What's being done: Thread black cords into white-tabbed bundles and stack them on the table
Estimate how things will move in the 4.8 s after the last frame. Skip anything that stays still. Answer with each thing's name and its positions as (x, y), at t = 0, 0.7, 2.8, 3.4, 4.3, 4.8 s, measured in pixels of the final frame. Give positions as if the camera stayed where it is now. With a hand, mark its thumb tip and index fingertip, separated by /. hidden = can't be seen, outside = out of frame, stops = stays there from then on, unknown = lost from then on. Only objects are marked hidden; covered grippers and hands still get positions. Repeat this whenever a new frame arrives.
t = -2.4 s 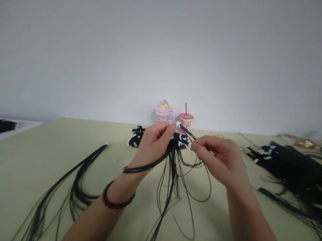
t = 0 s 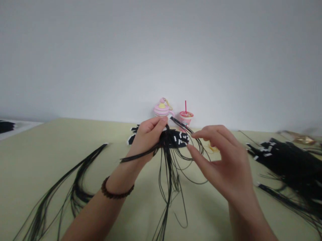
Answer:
black cord bundle with white connector: (166, 146) (152, 141) (163, 146) (166, 149) (167, 151) (170, 153)
left hand: (171, 118)/(167, 130) (161, 112)/(159, 122) (162, 114)/(161, 127) (172, 118)/(169, 134) (175, 121)/(173, 137) (179, 126)/(174, 142)
right hand: (194, 147)/(193, 138) (171, 170)/(162, 168) unknown

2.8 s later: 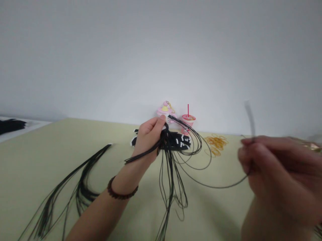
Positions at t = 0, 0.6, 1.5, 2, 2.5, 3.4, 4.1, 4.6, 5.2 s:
black cord bundle with white connector: (167, 147) (170, 149) (172, 152) (174, 154) (169, 148) (165, 148) (173, 153) (172, 153) (166, 147)
left hand: (167, 116)/(166, 129) (177, 121)/(174, 135) (179, 123)/(177, 139) (183, 129)/(178, 143) (175, 122)/(172, 133) (173, 119)/(171, 132) (179, 127)/(179, 138) (179, 126)/(177, 140) (174, 120)/(173, 130)

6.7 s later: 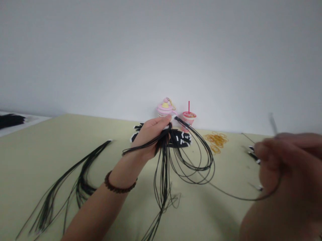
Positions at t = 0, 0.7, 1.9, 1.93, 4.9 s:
black cord bundle with white connector: (165, 143) (173, 151) (177, 154) (177, 154) (165, 143)
left hand: (174, 116)/(172, 126) (181, 122)/(178, 136) (186, 127)/(183, 141) (186, 127)/(182, 141) (174, 114)/(174, 125)

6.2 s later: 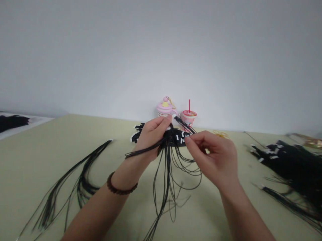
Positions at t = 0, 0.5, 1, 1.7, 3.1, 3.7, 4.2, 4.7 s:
right hand: (189, 141)/(189, 146) (187, 143)/(187, 148) (190, 141)/(190, 145) (191, 144)/(191, 134) (175, 144)/(177, 151) (211, 160)/(206, 165) unknown

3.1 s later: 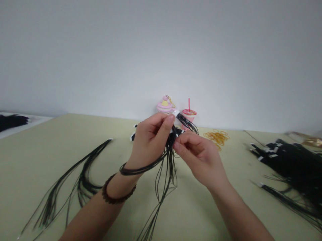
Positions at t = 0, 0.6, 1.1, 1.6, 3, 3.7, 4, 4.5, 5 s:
black cord bundle with white connector: (170, 147) (165, 144) (163, 143) (165, 144) (170, 146) (170, 147) (170, 147) (171, 149) (175, 153)
left hand: (175, 118)/(175, 131) (173, 115)/(172, 127) (173, 115)/(170, 126) (175, 117)/(173, 127) (178, 118)/(177, 130) (177, 119)/(179, 131) (177, 119)/(177, 132) (178, 120)/(177, 133) (184, 126)/(182, 137)
right hand: (175, 144)/(176, 150) (210, 160)/(205, 165) unknown

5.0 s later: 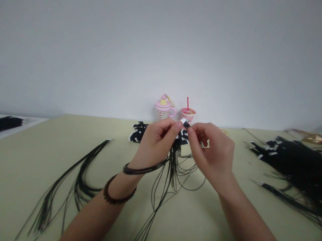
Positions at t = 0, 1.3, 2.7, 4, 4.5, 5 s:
black cord bundle with white connector: (174, 153) (171, 155) (159, 142) (165, 144) (161, 140) (170, 134)
left hand: (183, 124)/(181, 136) (183, 129)/(176, 142) (167, 109)/(165, 120) (168, 114)/(169, 128) (163, 109)/(163, 121) (169, 112)/(170, 120)
right hand: (191, 131)/(190, 132) (186, 134)/(185, 135) (165, 164)/(157, 165) (171, 149)/(170, 155) (171, 143)/(166, 149) (177, 134)/(175, 120)

